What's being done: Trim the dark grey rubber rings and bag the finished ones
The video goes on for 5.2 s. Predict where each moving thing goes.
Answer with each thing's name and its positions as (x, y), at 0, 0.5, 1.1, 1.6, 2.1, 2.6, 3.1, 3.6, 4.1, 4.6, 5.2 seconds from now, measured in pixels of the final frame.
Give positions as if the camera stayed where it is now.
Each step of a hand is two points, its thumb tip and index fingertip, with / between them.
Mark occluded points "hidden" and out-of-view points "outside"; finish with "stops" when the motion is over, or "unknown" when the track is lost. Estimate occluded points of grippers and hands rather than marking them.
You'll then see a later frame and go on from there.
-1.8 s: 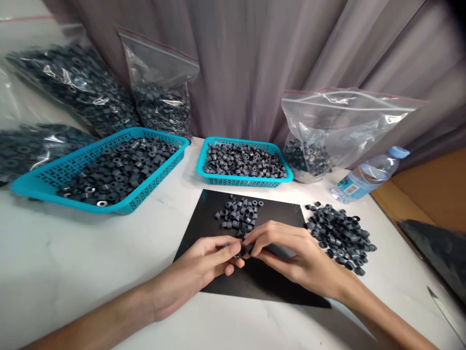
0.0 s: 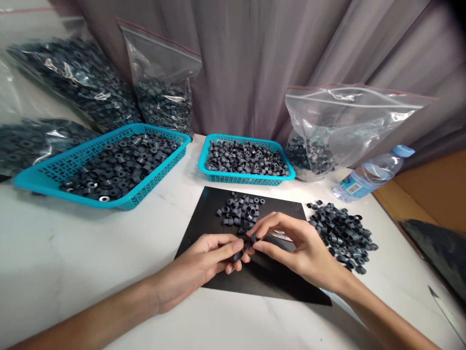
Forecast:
handful of dark grey rubber rings: (237, 254) (237, 254) (237, 252) (236, 249) (236, 247) (236, 244) (235, 242) (228, 254) (238, 247) (232, 251) (231, 250)
dark grey rubber ring: (253, 240) (245, 241) (243, 243) hidden hidden hidden hidden hidden hidden hidden hidden
dark grey rubber ring: hidden hidden hidden hidden hidden hidden (259, 227) (253, 243) (246, 239) hidden hidden
left hand: (245, 240)/(254, 252) (241, 231)/(254, 249) (242, 237)/(250, 243) (242, 237)/(247, 239) (239, 235)/(245, 239) (239, 233)/(246, 240) (238, 232)/(247, 237) (235, 239)/(248, 243) (241, 232)/(249, 238) (236, 230)/(246, 242) (235, 230)/(246, 233)
right hand: (258, 246)/(258, 240) (255, 245)/(247, 249) (249, 256)/(247, 250) (244, 253)/(245, 254) (299, 225)/(300, 230) (350, 221)/(361, 222) (260, 233)/(263, 226) (259, 249)/(254, 246) (252, 246)/(236, 237) (257, 243)/(253, 237) (255, 247)/(242, 235)

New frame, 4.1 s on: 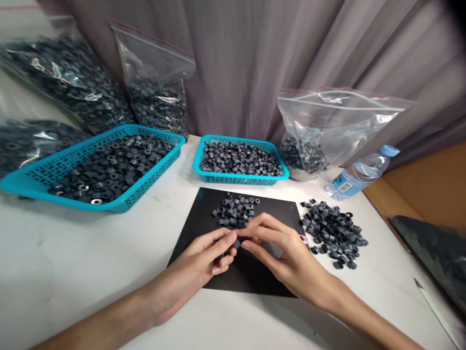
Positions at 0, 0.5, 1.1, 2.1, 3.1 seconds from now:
handful of dark grey rubber rings: (233, 247) (227, 251) (226, 250) (319, 39) hidden
left hand: (236, 233)/(244, 238) (231, 230)/(241, 242) (230, 230)/(240, 234) (338, 43)/(332, 69) (336, 108)/(341, 111)
right hand: (247, 246)/(230, 238) (251, 243)/(248, 236) (249, 247)/(236, 235) (247, 217)/(237, 202) (245, 215)/(243, 216)

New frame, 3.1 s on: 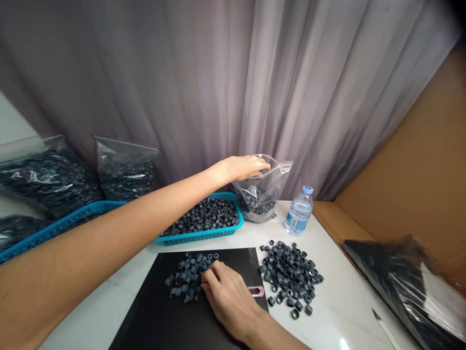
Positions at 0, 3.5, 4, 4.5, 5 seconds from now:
dark grey rubber ring: hidden hidden (210, 281) (202, 298) (210, 293)
right hand: (207, 283)/(204, 285) (209, 288)/(203, 290) (216, 279)/(215, 279) (208, 306)/(205, 298) (218, 303)/(214, 290)

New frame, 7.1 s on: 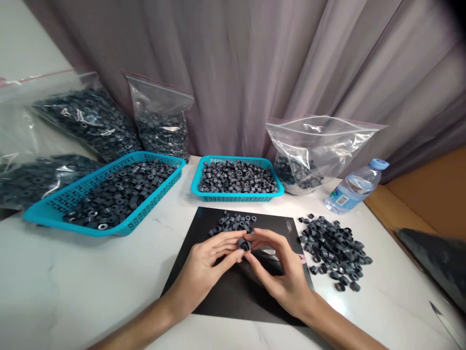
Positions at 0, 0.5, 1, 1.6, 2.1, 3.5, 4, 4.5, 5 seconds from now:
handful of dark grey rubber rings: hidden hidden hidden (239, 236) (239, 241) stops
left hand: (243, 252)/(245, 234) (238, 252)/(244, 232) (236, 253)/(240, 257) (235, 238)/(233, 245) (236, 246)/(240, 243) (245, 252)/(245, 237) (244, 252)/(244, 244) (244, 251)/(245, 242) (245, 250)/(243, 234)
right hand: (254, 260)/(257, 231) (266, 232)/(256, 222) (309, 128)/(310, 129) (248, 237)/(253, 228) (254, 238)/(252, 239) (250, 244)/(249, 239) (258, 230)/(253, 232) (255, 222)/(249, 219) (256, 231)/(245, 232)

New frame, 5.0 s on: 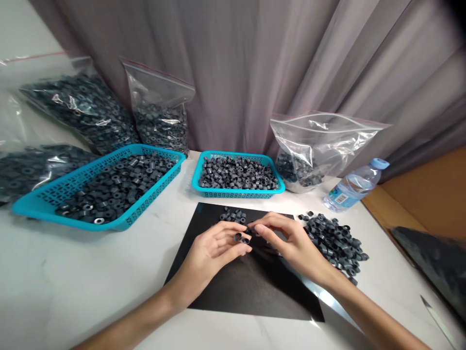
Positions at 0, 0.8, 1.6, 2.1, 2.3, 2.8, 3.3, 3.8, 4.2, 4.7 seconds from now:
handful of dark grey rubber rings: (242, 239) (238, 241) (239, 248) (236, 248) (235, 247) (232, 247) (229, 251) (222, 241) (228, 249) (230, 252)
left hand: (248, 246)/(245, 230) (248, 248)/(249, 233) (249, 251)/(245, 246) (224, 216)/(225, 223) (230, 223)/(233, 225) (233, 233)/(242, 240) (233, 229)/(240, 242) (225, 222)/(236, 229) (229, 225)/(245, 232) (236, 231)/(248, 234)
right hand: (259, 227)/(247, 228) (254, 232)/(256, 255) (244, 240)/(246, 252) outside/(199, 317) (184, 343)/(187, 310) (241, 243)/(236, 244) (251, 226)/(243, 220) (257, 228)/(252, 226) (254, 235)/(247, 232) (251, 249)/(230, 236)

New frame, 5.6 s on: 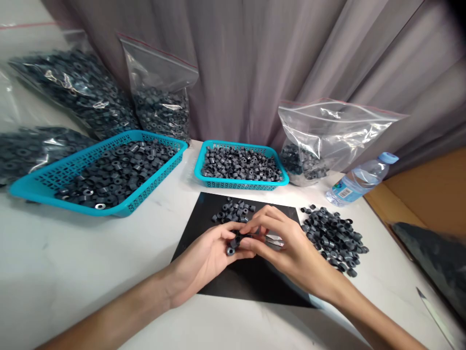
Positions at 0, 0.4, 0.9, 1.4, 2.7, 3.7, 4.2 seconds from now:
handful of dark grey rubber rings: (234, 244) (236, 243) (237, 229) (236, 237) (236, 240) stops
left hand: (238, 234)/(255, 224) (242, 233)/(254, 230) (250, 230)/(255, 225) (239, 221)/(257, 226) (239, 224)/(250, 226) (244, 229)/(248, 226) (244, 227)/(250, 226)
right hand: (247, 241)/(243, 237) (253, 235)/(250, 240) (259, 230)/(258, 234) (266, 224)/(262, 226) (260, 229)/(252, 230) (255, 235)/(250, 238) (258, 231)/(252, 234)

